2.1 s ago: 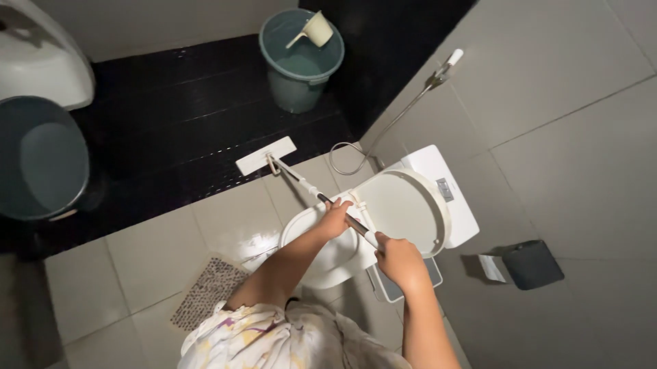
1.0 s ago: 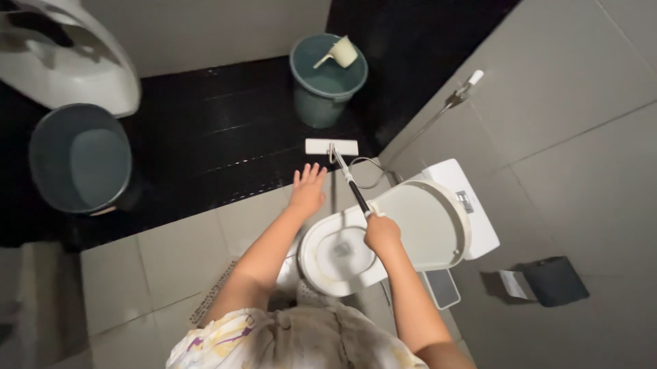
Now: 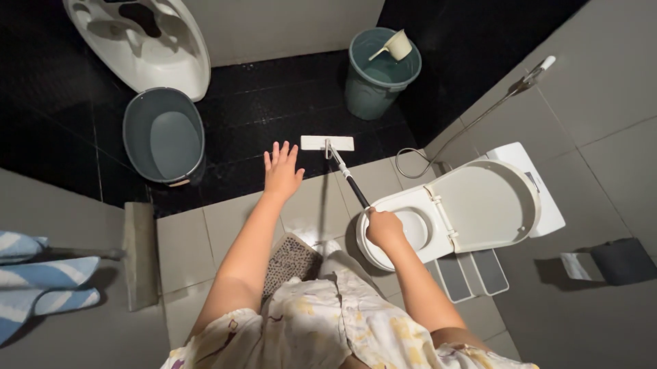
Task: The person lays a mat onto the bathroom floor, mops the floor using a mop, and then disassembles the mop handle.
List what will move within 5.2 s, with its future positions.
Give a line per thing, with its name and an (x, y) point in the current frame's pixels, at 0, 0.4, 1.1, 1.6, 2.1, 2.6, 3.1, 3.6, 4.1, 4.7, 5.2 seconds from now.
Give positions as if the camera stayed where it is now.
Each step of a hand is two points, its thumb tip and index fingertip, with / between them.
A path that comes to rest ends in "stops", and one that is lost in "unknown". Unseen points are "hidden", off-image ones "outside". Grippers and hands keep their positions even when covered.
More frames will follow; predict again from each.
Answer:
white flat mop with metal pole: (343, 168) (334, 125) (331, 54) (312, 90) (272, 65) (280, 106) (245, 92) (261, 150) (251, 126) (307, 168) (297, 169)
left hand: (301, 172)/(294, 147) (290, 154)/(283, 130) (289, 106)/(282, 85) (284, 100)/(275, 78) (256, 108)/(241, 89) (235, 115)/(218, 94) (210, 143)/(190, 123) (223, 155)/(207, 133) (237, 167)/(222, 145) (287, 182)/(269, 162) (278, 210)/(258, 191)
right hand: (375, 224)/(373, 212) (360, 170)/(358, 163) (346, 84)/(347, 86) (356, 144)/(354, 132) (302, 106)/(302, 104) (340, 145)/(334, 131) (277, 131)/(278, 126) (338, 185)/(326, 168) (303, 165)/(300, 155) (371, 195)/(364, 183) (359, 192)/(346, 183)

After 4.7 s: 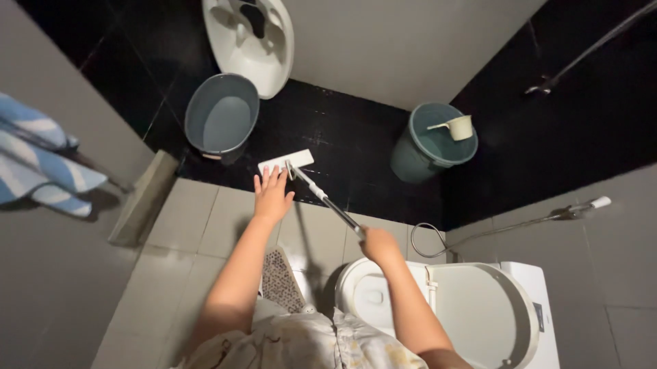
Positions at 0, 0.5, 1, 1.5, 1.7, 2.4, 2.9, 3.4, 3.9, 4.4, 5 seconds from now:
white flat mop with metal pole: (316, 191) (309, 189) (292, 191) (324, 214) (344, 234) (349, 190) (372, 219) (355, 166) (344, 157) (331, 133) (333, 117)
left hand: (292, 195)/(284, 170) (270, 215)/(261, 189) (253, 219)/(243, 193) (270, 221)/(269, 193) (311, 228)/(316, 199) (303, 226)/(304, 198) (346, 209)/(346, 183) (327, 199)/(325, 174) (315, 159)/(315, 136) (293, 142)/(294, 120) (287, 135)/(284, 113)
right hand: (363, 244)/(362, 230) (355, 237)/(348, 223) (325, 241)/(324, 229) (369, 279)/(374, 260) (381, 312)/(388, 295) (354, 241)/(356, 235) (411, 287)/(411, 272) (363, 219)/(368, 209) (363, 212)/(366, 201) (341, 186)/(343, 176) (353, 165)/(352, 156)

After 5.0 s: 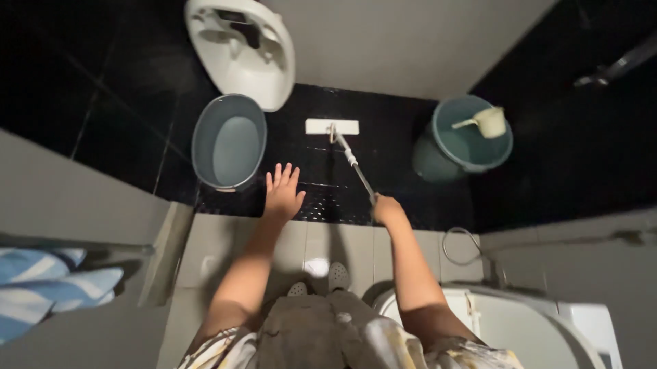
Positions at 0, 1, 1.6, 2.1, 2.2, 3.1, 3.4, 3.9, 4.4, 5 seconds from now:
white flat mop with metal pole: (350, 156) (349, 157) (340, 211) (318, 199) (325, 206) (406, 203) (411, 196) (364, 166) (429, 183) (373, 168)
left hand: (303, 192)/(297, 168) (314, 190)/(308, 165) (284, 201)/(277, 175) (317, 220)/(317, 204) (333, 228)/(332, 214) (449, 216)/(442, 233) (473, 213)/(463, 223) (407, 178)/(409, 174) (482, 211)/(476, 203) (419, 185)/(417, 181)
right hand: (378, 210)/(376, 197) (379, 212)/(376, 197) (412, 276)/(402, 246) (352, 274)/(357, 257) (371, 285)/(374, 265) (566, 247)/(542, 252) (579, 231)/(551, 245) (489, 168)/(475, 184) (586, 184)/(563, 202) (493, 170)/(474, 184)

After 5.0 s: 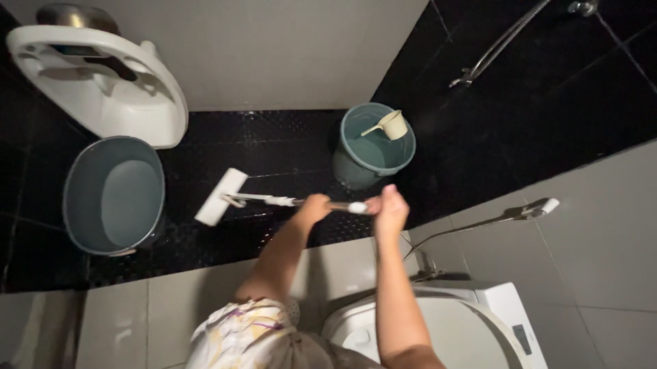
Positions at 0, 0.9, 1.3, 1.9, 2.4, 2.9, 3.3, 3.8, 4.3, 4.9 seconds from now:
white flat mop with metal pole: (279, 201) (330, 185) (285, 172) (319, 207) (296, 171) (266, 238) (236, 217) (263, 305) (234, 288) (215, 333)
left hand: (334, 205)/(331, 202) (378, 206)/(374, 204) (321, 206)/(316, 199) (353, 248)/(357, 230) (259, 232)/(254, 206) (210, 245)/(198, 217) (170, 277)/(148, 251) (208, 314)/(182, 291) outside outside
right hand: (391, 187)/(378, 203) (436, 204)/(422, 215) (353, 199)/(345, 213) (367, 278)/(367, 261) (314, 220)/(315, 213) (326, 296)/(320, 271) (266, 265)/(268, 255) (353, 350)/(333, 325) (283, 326)/(282, 313) outside/(275, 355)

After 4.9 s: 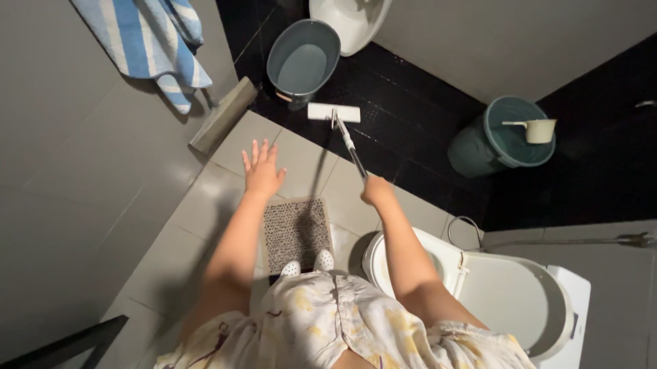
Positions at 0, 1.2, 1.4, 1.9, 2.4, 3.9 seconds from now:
white flat mop with metal pole: (347, 139) (373, 174) (407, 190) (479, 231) (494, 224) (471, 186)
left hand: (284, 171)/(274, 145) (395, 218)/(389, 199) (425, 239)/(420, 218) (481, 289)/(481, 268) (476, 266)/(489, 249) (426, 209)/(437, 188)
right hand: (368, 192)/(368, 185) (405, 244)/(404, 229) (440, 265)/(440, 252) (517, 315)/(520, 299) (507, 286)/(506, 278) (464, 241)/(464, 234)

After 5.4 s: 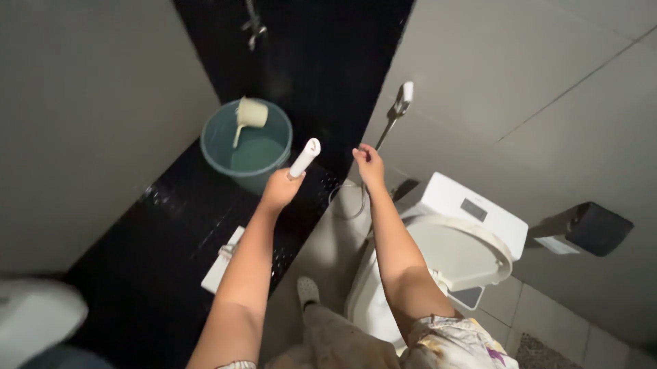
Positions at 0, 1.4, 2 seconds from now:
white flat mop with metal pole: (257, 213) (269, 189) (214, 257)
white bidet sprayer with hose: (406, 98) (410, 99) (347, 202)
left hand: (303, 173)/(299, 177) (325, 147)/(320, 150) (227, 234)/(222, 239)
right hand: (354, 150)/(359, 145) (402, 96)/(408, 96) (341, 201)/(344, 204)

